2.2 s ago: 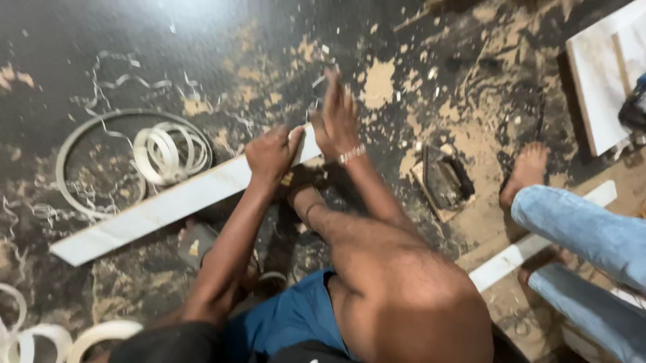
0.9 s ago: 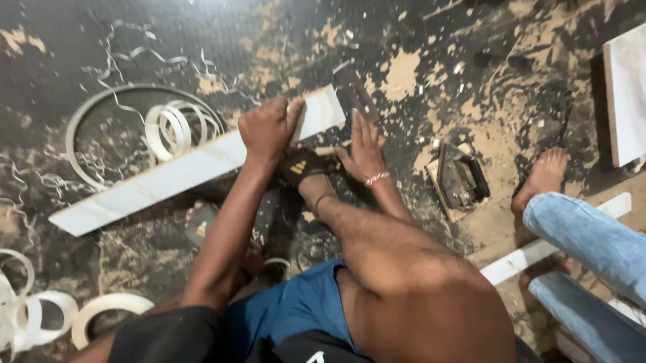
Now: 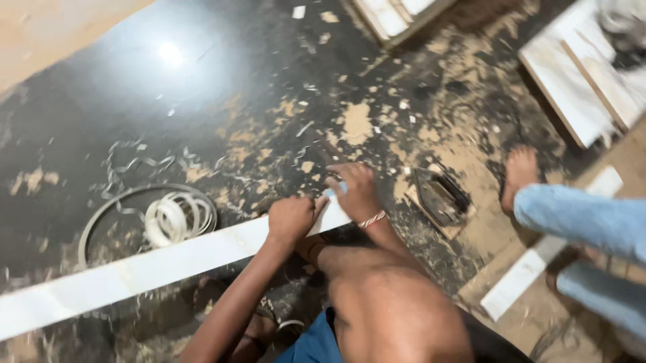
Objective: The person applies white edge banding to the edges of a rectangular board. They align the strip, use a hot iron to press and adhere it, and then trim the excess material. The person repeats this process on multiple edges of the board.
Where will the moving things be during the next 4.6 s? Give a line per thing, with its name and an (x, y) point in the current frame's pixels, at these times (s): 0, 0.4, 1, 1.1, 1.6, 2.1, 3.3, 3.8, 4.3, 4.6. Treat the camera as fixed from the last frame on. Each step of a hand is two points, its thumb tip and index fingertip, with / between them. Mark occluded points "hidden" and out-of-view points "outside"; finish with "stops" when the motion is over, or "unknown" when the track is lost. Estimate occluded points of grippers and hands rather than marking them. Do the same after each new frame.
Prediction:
long narrow white board: (161, 267) (243, 165) (608, 338) outside outside outside (571, 210) stops
left hand: (325, 198)/(306, 207) (386, 252)/(383, 243) outside outside outside outside (284, 206)/(291, 175) (274, 104)/(285, 79) (305, 98)/(311, 81) (284, 122)/(287, 105)
right hand: (332, 180)/(331, 168) (384, 285)/(436, 232) outside outside outside outside outside outside outside outside

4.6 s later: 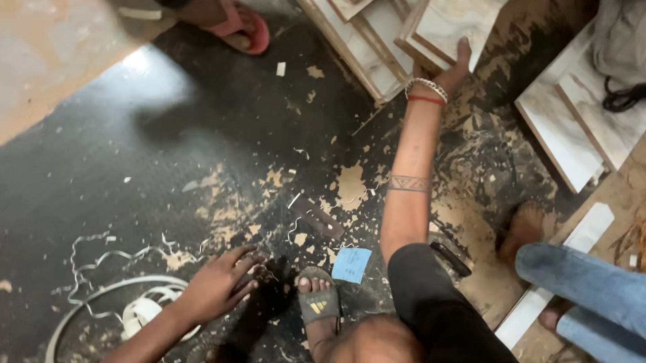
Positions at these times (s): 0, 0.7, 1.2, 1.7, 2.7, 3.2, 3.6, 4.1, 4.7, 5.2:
stack of white marble-pattern boards: (452, 28) (247, 310) outside outside outside outside stops
white edge banding strip: (116, 315) (116, 315) (116, 315) (116, 315) (116, 315) (116, 315) outside outside outside outside
left hand: (254, 285)/(257, 258) outside/(189, 350) outside outside outside outside outside outside outside outside
right hand: (470, 46)/(456, 42) (331, 318)/(312, 284) (205, 330)/(205, 306) outside/(199, 351) (206, 338)/(205, 311) outside outside outside outside outside

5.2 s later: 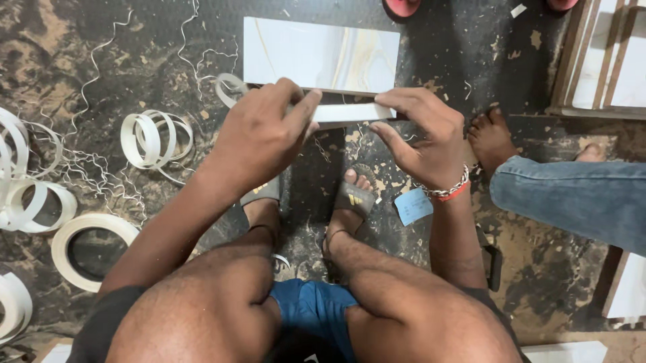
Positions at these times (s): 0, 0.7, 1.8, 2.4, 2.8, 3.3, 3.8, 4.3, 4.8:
rectangular marble-pattern board: (343, 119) (332, 140) (344, 175) (334, 169) (332, 172) (332, 174) (364, 206) (385, 250) (359, 186)
white edge banding strip: (328, 113) (313, 126) (318, 143) (308, 138) (307, 137) (229, 135) (235, 137) (281, 177) (274, 134)
metal iron with black handle: (489, 260) (489, 260) (489, 260) (489, 260) (489, 260) (489, 260) (489, 260) (458, 284) (462, 271)
left hand: (307, 123)/(314, 94) (296, 140)/(302, 122) (305, 173)/(311, 162) (301, 170)/(305, 158) (301, 159)/(295, 159) (316, 157)/(319, 154) (336, 180)/(341, 180) (376, 247)/(414, 250) (358, 198)/(369, 188)
right hand: (375, 125)/(384, 94) (377, 147)/(381, 129) (382, 181)/(389, 162) (371, 170)/(380, 153) (368, 174)/(373, 155) (355, 171)/(358, 156) (376, 228)/(404, 207) (478, 299)/(482, 295) (491, 267)/(482, 265)

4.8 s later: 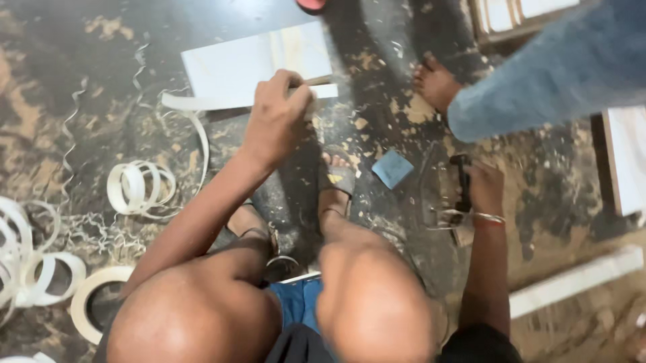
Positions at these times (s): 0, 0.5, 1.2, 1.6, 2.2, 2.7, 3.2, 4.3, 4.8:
rectangular marble-pattern board: (298, 101) (274, 89) (240, 89) (233, 94) (228, 91) (206, 92) (199, 92) (221, 83) (236, 96)
white edge banding strip: (227, 102) (201, 93) (161, 88) (157, 95) (154, 96) (135, 96) (119, 92) (197, 77) (229, 91)
metal iron with black handle: (449, 189) (351, 69) (308, 63) (286, 66) (277, 58) (255, 63) (252, 62) (298, 69) (275, 79)
left hand: (303, 114)/(306, 98) (279, 98)/(294, 82) (223, 91)/(227, 88) (219, 96)/(220, 93) (219, 88)/(209, 61) (202, 91)/(187, 52) (186, 73)/(175, 41) (188, 68)/(187, 56) (217, 93)/(208, 96)
right hand: (466, 166)/(459, 171) (374, 15)/outside (304, 12)/outside (273, 22)/outside (259, 4)/outside (233, 11)/outside (223, 13)/outside (277, 0)/(274, 6) (277, 35)/outside

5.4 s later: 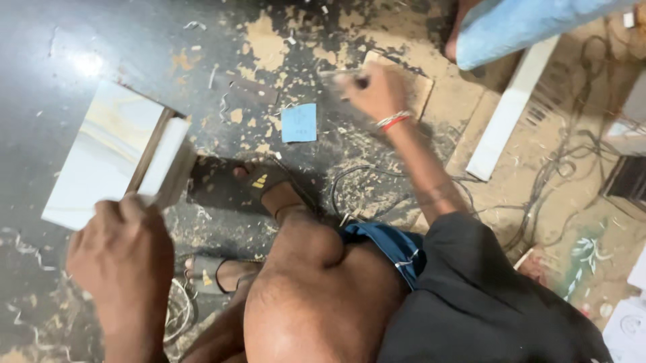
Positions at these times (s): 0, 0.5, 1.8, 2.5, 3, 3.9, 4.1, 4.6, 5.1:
rectangular marble-pattern board: (170, 169) (161, 155) (69, 194) (67, 195) (63, 181) (66, 183) (57, 194) (82, 210) (77, 216)
white edge banding strip: (156, 176) (147, 164) (51, 203) (49, 202) (44, 195) (30, 241) (21, 254) (42, 279) (41, 276)
metal iron with black handle: (361, 93) (380, 77) stops
left hand: (131, 208)/(131, 218) (132, 189)/(123, 183) (46, 216)/(44, 221) (40, 217)/(41, 225) (34, 221)/(25, 206) (98, 153)/(92, 151) (95, 169)/(77, 158) (124, 188)/(65, 163) (116, 176)/(44, 159)
right hand: (340, 81)/(361, 89) (331, 39)/(330, 17) (79, 158)/(67, 154) (73, 160)/(57, 153) (81, 181)/(4, 122) outside outside (30, 215)/outside (49, 257)/outside

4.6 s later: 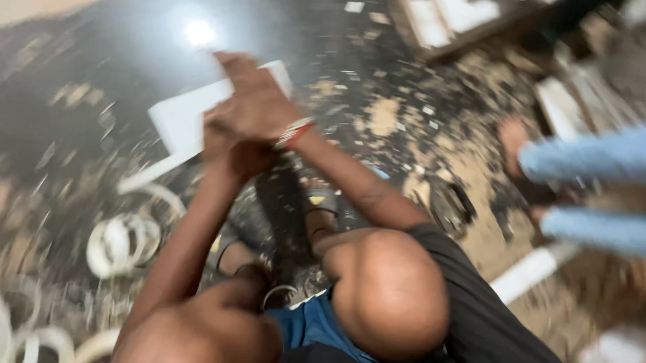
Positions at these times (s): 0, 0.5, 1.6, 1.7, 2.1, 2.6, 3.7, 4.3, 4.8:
rectangular marble-pattern board: (237, 141) (232, 142) (231, 138) (231, 135) (240, 132) (264, 123) (267, 120) (266, 114) (237, 127)
white edge banding strip: (172, 164) (178, 163) (178, 158) (178, 157) (180, 160) (189, 149) (183, 147) (183, 138) (183, 146)
left hand: (274, 148)/(261, 108) (272, 137)/(247, 96) (268, 137)/(248, 111) (271, 139)/(247, 106) (271, 141)/(244, 94) (271, 128)/(260, 91) (265, 123)/(257, 90) (261, 114)/(256, 82) (271, 130)/(262, 112)
right hand: (207, 119)/(209, 57) (196, 155)/(193, 76) (198, 146)/(201, 74) (203, 139)/(209, 70) (229, 108)/(215, 49) (301, 83)/(304, 98) (313, 120)/(322, 122) (312, 278)/(303, 277) (197, 134)/(189, 50)

